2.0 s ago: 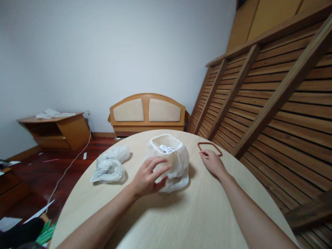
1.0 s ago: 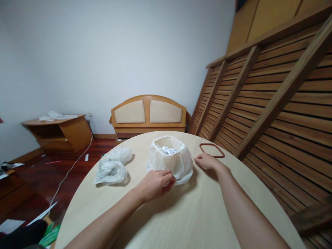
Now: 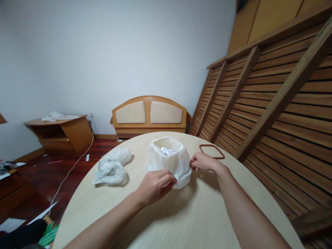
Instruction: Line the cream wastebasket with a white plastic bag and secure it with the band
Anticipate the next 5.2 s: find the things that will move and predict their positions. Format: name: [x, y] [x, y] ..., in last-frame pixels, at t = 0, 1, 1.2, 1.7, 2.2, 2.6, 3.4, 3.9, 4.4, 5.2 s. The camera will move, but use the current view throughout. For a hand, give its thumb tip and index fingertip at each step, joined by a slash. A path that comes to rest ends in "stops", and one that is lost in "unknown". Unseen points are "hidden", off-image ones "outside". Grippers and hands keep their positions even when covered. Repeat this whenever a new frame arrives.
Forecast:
white plastic bag with crumpled paper: [171, 163] [175, 159] [180, 159] [185, 166] [188, 168] [190, 176] [190, 173] [181, 172] [172, 167] [171, 160]
cream wastebasket: [168, 159] [168, 160] [169, 160] [171, 162] [173, 164] [176, 166] [179, 169] [174, 167] [170, 163] [170, 160]
left hand: [172, 182]/[175, 183] [161, 164]/[165, 164] [164, 169]/[170, 170] [168, 173]/[175, 173] [172, 179]/[179, 179] [172, 182]/[181, 184] [173, 186]/[182, 187] [166, 171]/[172, 169] [154, 160]/[156, 155] [151, 157]/[148, 159]
right hand: [192, 166]/[193, 170] [188, 133]/[189, 135] [195, 129]/[197, 134] [194, 147]/[194, 140] [210, 144]/[207, 141] [199, 155]/[197, 149] [193, 136]/[189, 136] [177, 151]/[172, 152] [175, 162]/[172, 161] [182, 154]/[176, 149]

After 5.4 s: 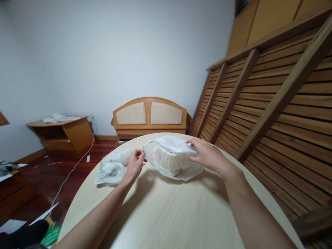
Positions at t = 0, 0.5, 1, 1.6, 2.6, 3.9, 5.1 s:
white plastic bag with crumpled paper: [173, 158] [174, 156] [175, 152] [176, 152] [179, 156] [192, 153] [195, 164]
cream wastebasket: [170, 160] [170, 160] [170, 160] [170, 160] [170, 160] [174, 159] [173, 153]
left hand: [146, 152]/[143, 154] [140, 148]/[137, 150] [136, 148]/[135, 146] [135, 146]/[134, 145] [151, 159]/[156, 158] [175, 163]/[169, 141] [183, 163]/[189, 157]
right hand: [191, 156]/[186, 144] [206, 160]/[205, 157] [214, 142]/[210, 141] [219, 145]/[214, 144] [191, 150]/[185, 144] [198, 140]/[194, 136] [185, 171]/[187, 134]

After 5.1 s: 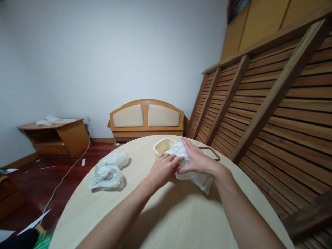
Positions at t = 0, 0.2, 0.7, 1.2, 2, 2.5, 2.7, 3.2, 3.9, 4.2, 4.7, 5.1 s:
white plastic bag with crumpled paper: [188, 166] [189, 170] [188, 170] [189, 166] [188, 152] [197, 145] [201, 143] [207, 154] [190, 175] [180, 180] [181, 180] [178, 185]
left hand: [177, 165]/[183, 159] [175, 167]/[180, 156] [172, 165]/[179, 157] [173, 158]/[177, 158] [172, 155]/[166, 139] [170, 154]/[165, 143] [169, 156]/[165, 144] [167, 153]/[166, 147] [179, 180]/[184, 157] [162, 180]/[169, 178] [171, 182]/[173, 170] [167, 184]/[173, 182]
right hand: [178, 173]/[180, 136] [177, 172]/[179, 138] [174, 165]/[178, 142] [184, 157]/[179, 155] [191, 140]/[186, 137] [204, 131]/[200, 126] [210, 129]/[207, 124] [213, 131]/[210, 126] [191, 159]/[183, 158] [191, 170]/[187, 166] [202, 177]/[192, 164] [187, 196]/[175, 174]

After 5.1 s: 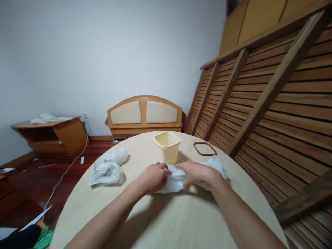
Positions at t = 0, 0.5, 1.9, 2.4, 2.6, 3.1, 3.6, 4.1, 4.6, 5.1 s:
white plastic bag with crumpled paper: [176, 178] [174, 180] [178, 175] [184, 180] [186, 182] [182, 181] [180, 183] [182, 182] [181, 185] [181, 182]
left hand: [165, 178]/[171, 176] [172, 191]/[173, 173] [169, 187]/[173, 184] [164, 190]/[168, 184] [162, 183]/[165, 174] [158, 173]/[152, 157] [150, 166]/[144, 157] [146, 161]/[144, 157] [154, 165]/[152, 165] [152, 167]/[154, 165]
right hand: [184, 189]/[173, 168] [173, 192]/[169, 182] [199, 176]/[193, 166] [205, 161]/[202, 163] [207, 166]/[207, 168] [199, 167]/[190, 155] [190, 173]/[183, 168] [200, 171]/[197, 172] [184, 171]/[179, 162] [190, 169]/[186, 170]

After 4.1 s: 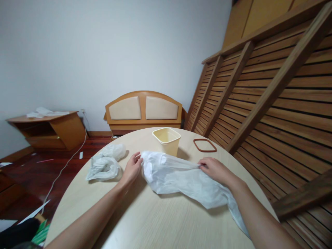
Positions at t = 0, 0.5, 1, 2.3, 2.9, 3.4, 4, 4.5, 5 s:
white plastic bag with crumpled paper: [182, 178] [180, 182] [181, 179] [179, 186] [173, 178] [175, 169] [171, 170] [171, 167] [169, 164]
left hand: [144, 156]/[142, 153] [152, 161]/[151, 161] [151, 163]/[153, 160] [159, 185]/[166, 167] [147, 187]/[147, 180] [142, 181]/[144, 182] [151, 179]/[153, 183] [151, 179]/[151, 181] [144, 167]/[145, 170]
right hand: [201, 167]/[198, 169] [185, 168]/[179, 158] [190, 166]/[186, 167] [200, 201]/[188, 171] [199, 184]/[203, 176] [207, 161]/[201, 158] [195, 181]/[192, 172] [197, 168]/[196, 169] [198, 165]/[195, 166]

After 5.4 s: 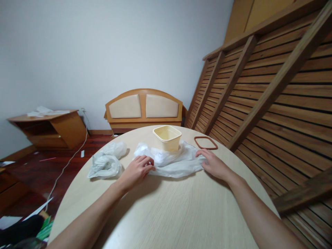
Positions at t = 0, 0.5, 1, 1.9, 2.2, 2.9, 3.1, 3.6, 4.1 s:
white plastic bag with crumpled paper: [170, 163] [171, 164] [171, 165] [172, 172] [171, 175] [173, 179] [174, 179] [168, 175] [168, 176]
left hand: [148, 168]/[155, 170] [159, 175]/[159, 177] [159, 175]/[165, 172] [158, 195]/[160, 197] [164, 193]/[165, 165] [171, 193]/[174, 168] [172, 192]/[175, 172] [162, 185]/[164, 172] [166, 180]/[174, 170]
right hand: [204, 163]/[196, 159] [176, 174]/[173, 172] [176, 172]/[172, 169] [180, 194]/[175, 169] [178, 190]/[175, 156] [179, 198]/[173, 174] [179, 191]/[176, 176] [197, 174]/[191, 174] [201, 175]/[195, 176]

